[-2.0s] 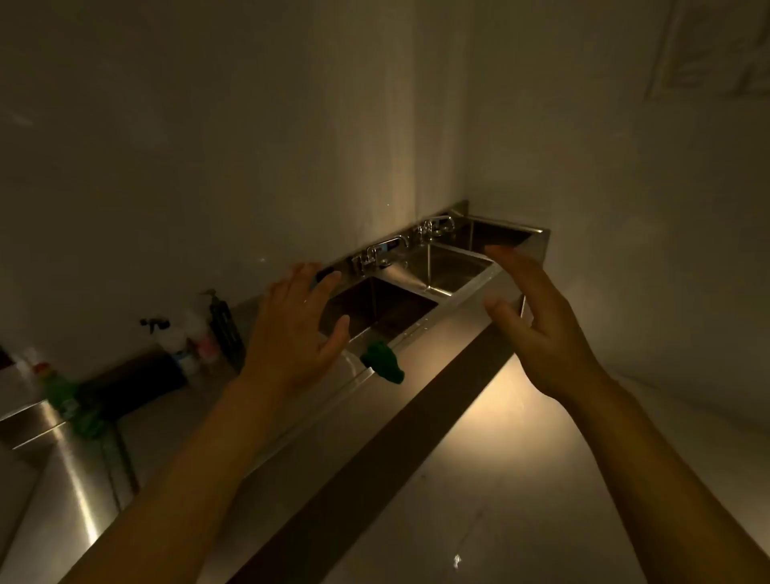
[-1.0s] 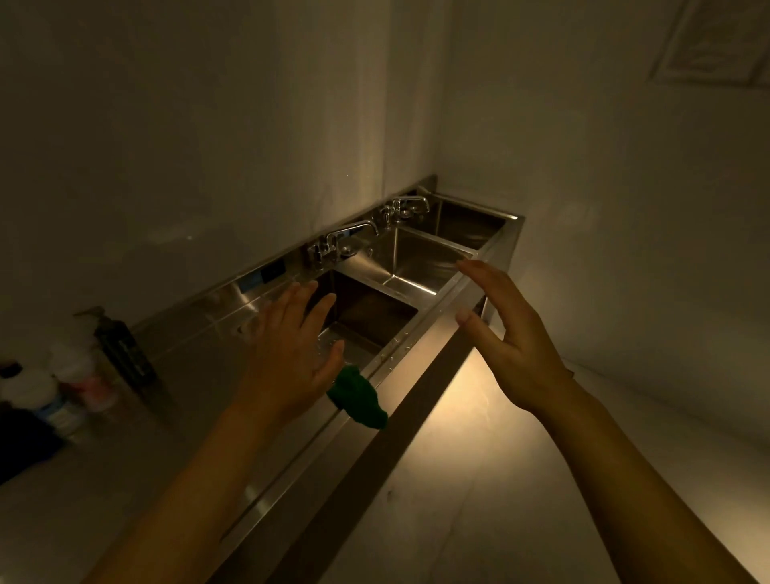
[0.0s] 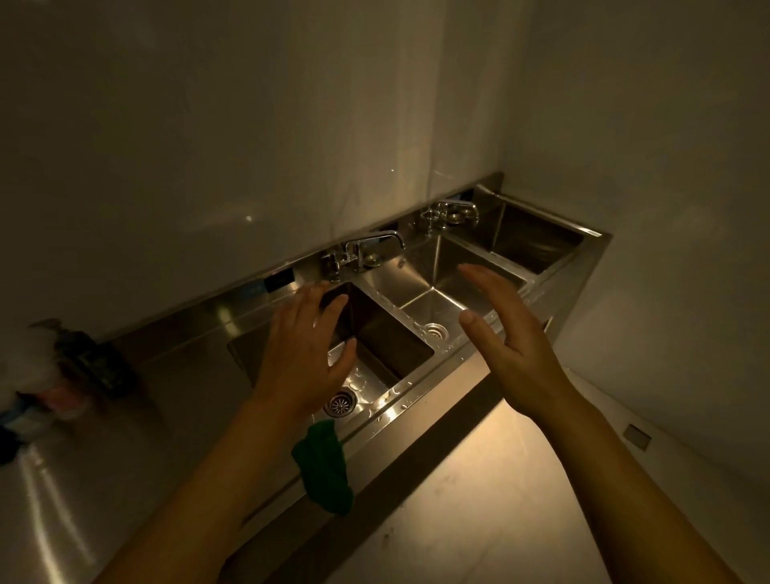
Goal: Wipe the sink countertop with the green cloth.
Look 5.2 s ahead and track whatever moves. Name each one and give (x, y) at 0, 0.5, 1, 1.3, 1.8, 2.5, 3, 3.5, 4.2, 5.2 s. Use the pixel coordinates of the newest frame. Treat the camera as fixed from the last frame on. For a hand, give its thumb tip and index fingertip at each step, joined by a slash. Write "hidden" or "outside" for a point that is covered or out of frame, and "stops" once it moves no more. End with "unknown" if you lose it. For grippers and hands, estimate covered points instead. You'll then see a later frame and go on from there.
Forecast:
green cloth: (324, 465) (324, 465) (324, 465) (324, 465) (324, 465) (324, 465) (313, 476) (323, 455) (403, 396) (386, 408)
left hand: (354, 339)/(342, 298) (331, 327)/(311, 298) (270, 324)/(252, 302) (251, 327)/(234, 310) (235, 346)/(212, 335) (238, 437)/(211, 423) (293, 498)/(252, 484) (326, 473)/(293, 460) (375, 431)/(349, 413) (386, 419)/(360, 405)
right hand: (463, 310)/(462, 264) (430, 288)/(421, 255) (332, 269)/(322, 246) (306, 271)/(297, 251) (287, 278)/(276, 261) (281, 397)/(267, 381) (305, 489)/(286, 437) (339, 469)/(314, 437) (423, 401)/(397, 377) (400, 414)/(379, 390)

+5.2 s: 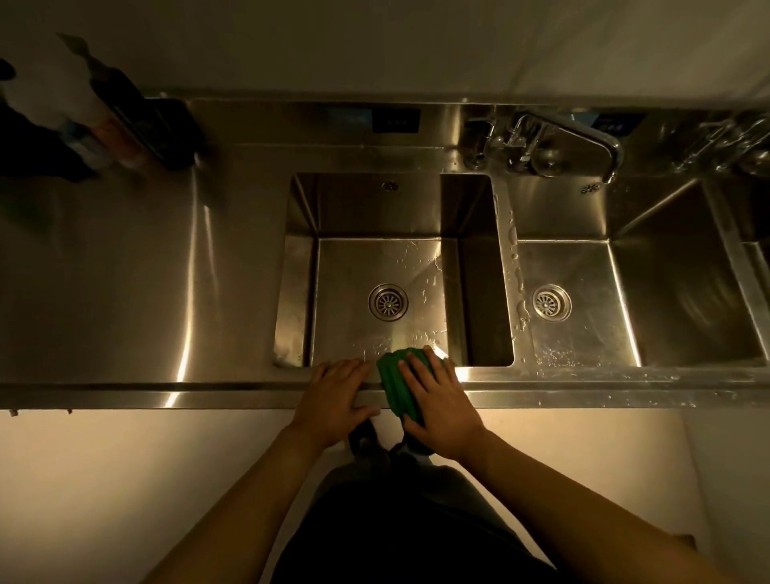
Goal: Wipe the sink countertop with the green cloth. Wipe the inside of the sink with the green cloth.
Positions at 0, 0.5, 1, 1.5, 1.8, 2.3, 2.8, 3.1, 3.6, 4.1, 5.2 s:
green cloth: (401, 382) (413, 372) (488, 374) (523, 294) (519, 289) (510, 267) (499, 199) (497, 184) (506, 229) (512, 302) (325, 265)
left hand: (381, 407)/(372, 362) (370, 406)/(364, 358) (422, 394)/(417, 355) (454, 355)/(444, 323) (458, 362)/(448, 334) (458, 345)/(443, 326) (457, 344)/(444, 324) (455, 346)/(444, 326) (455, 343)/(444, 326) (445, 344)/(437, 325) (276, 263)/(281, 246)
right hand: (401, 416)/(403, 364) (433, 418)/(423, 370) (503, 403)/(498, 365) (534, 319)/(535, 279) (496, 338)/(511, 300) (496, 313)/(506, 271) (490, 240)/(496, 206) (487, 217)/(494, 187) (497, 271)/(502, 236) (507, 341)/(509, 306) (339, 260)/(337, 245)

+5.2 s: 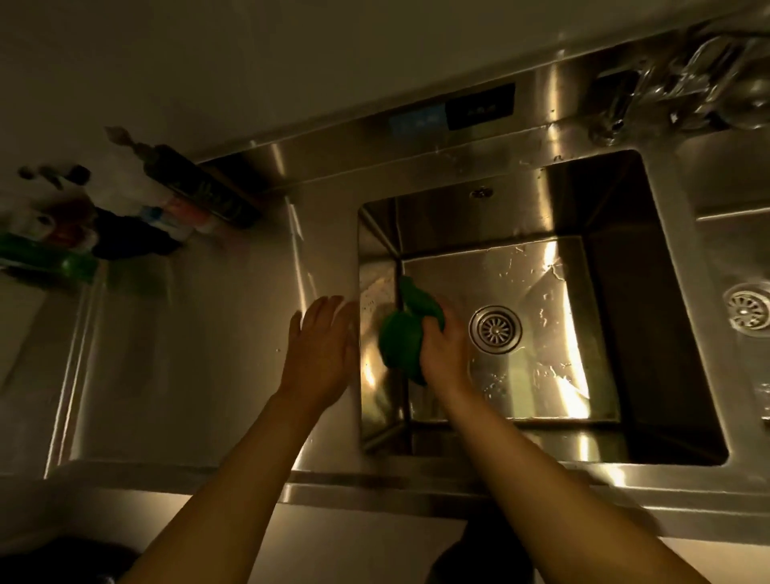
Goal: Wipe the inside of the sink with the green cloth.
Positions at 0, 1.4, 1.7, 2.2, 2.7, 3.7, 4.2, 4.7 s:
green cloth: (407, 334) (388, 292) (397, 324) (383, 345) (381, 286) (398, 399) (408, 442) (427, 436)
left hand: (349, 332)/(353, 306) (344, 299)/(347, 268) (346, 299)/(349, 267) (346, 299)/(349, 267) (342, 301)/(346, 269) (344, 302)/(349, 269) (340, 309)/(344, 283) (403, 438)/(390, 398)
right hand: (426, 315)/(421, 294) (387, 283)/(396, 261) (394, 322)/(401, 306) (377, 345)/(385, 320) (380, 287)/(385, 264) (399, 424)/(393, 375) (409, 431)/(394, 428) (425, 432)/(409, 427)

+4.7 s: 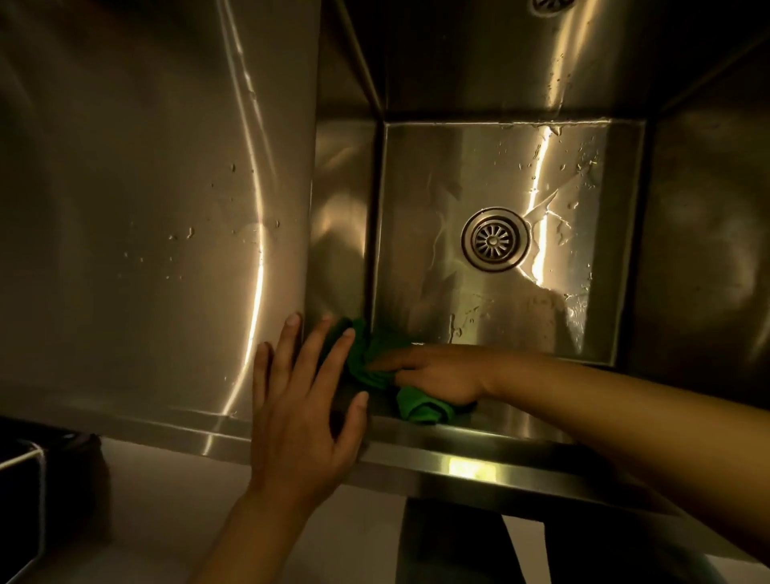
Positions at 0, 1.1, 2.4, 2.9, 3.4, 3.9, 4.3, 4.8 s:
green cloth: (391, 376) (434, 377) (543, 363) (588, 421) (609, 406) (645, 346) (647, 280) (660, 167)
left hand: (360, 389)/(347, 330) (378, 389)/(375, 361) (469, 379)/(461, 402) (510, 388)/(493, 414) (590, 400)/(551, 431) (662, 407)/(596, 443) (707, 411)/(646, 428) (706, 408)/(656, 431)
right hand: (390, 372)/(369, 359) (435, 390)/(404, 366) (535, 375)/(519, 365) (597, 423)/(553, 391) (620, 402)/(586, 397) (671, 391)/(653, 375) (680, 313)/(671, 297) (677, 180)/(669, 163)

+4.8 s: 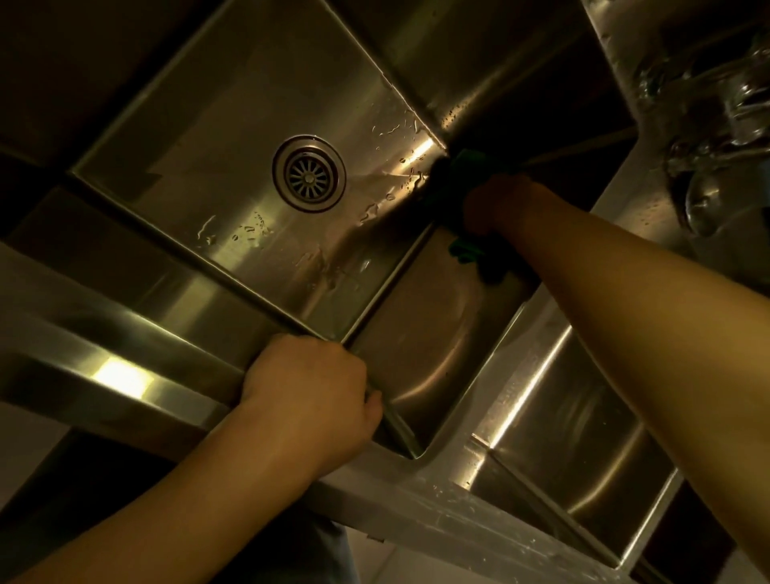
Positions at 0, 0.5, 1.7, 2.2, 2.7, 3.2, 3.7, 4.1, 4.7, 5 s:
green cloth: (461, 202) (401, 308) (495, 188) (381, 295) (378, 339) (382, 49) outside outside outside outside
left hand: (386, 384)/(339, 395) (390, 378)/(342, 394) (381, 375)/(337, 399) (382, 371)/(336, 396) (360, 265)/(327, 279) outside outside outside outside outside
right hand: (464, 219)/(466, 204) (400, 363)/(394, 337) (490, 213)/(505, 210) (385, 324)/(387, 304) (358, 303)/(351, 292) (392, 4)/outside outside outside (567, 85)/outside (562, 80)/outside

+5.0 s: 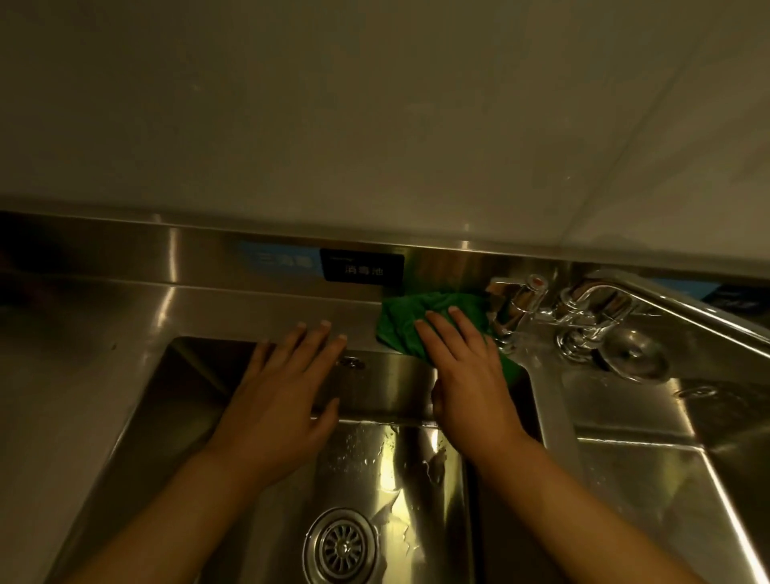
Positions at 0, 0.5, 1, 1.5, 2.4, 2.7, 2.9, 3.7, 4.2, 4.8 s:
green cloth: (427, 320) (305, 320) (242, 351) (251, 378) (363, 380) (305, 380) (278, 397) (229, 482) (246, 489) (353, 456)
left hand: (340, 398)/(341, 330) (212, 425)/(219, 361) (132, 444)/(146, 378) (175, 450)/(165, 378) (182, 482)/(198, 421) (186, 472)/(199, 418) (177, 470)/(194, 422) (128, 452)/(157, 387) (141, 454)/(167, 392) (164, 485)/(199, 425)
right hand: (440, 384)/(422, 319) (307, 376)/(289, 310) (259, 396)/(218, 364) (282, 409)/(260, 405) (414, 397)/(383, 399) (356, 394)/(322, 404) (315, 410)/(301, 414) (231, 486)/(233, 452) (213, 567)/(234, 485) (348, 480)/(355, 438)

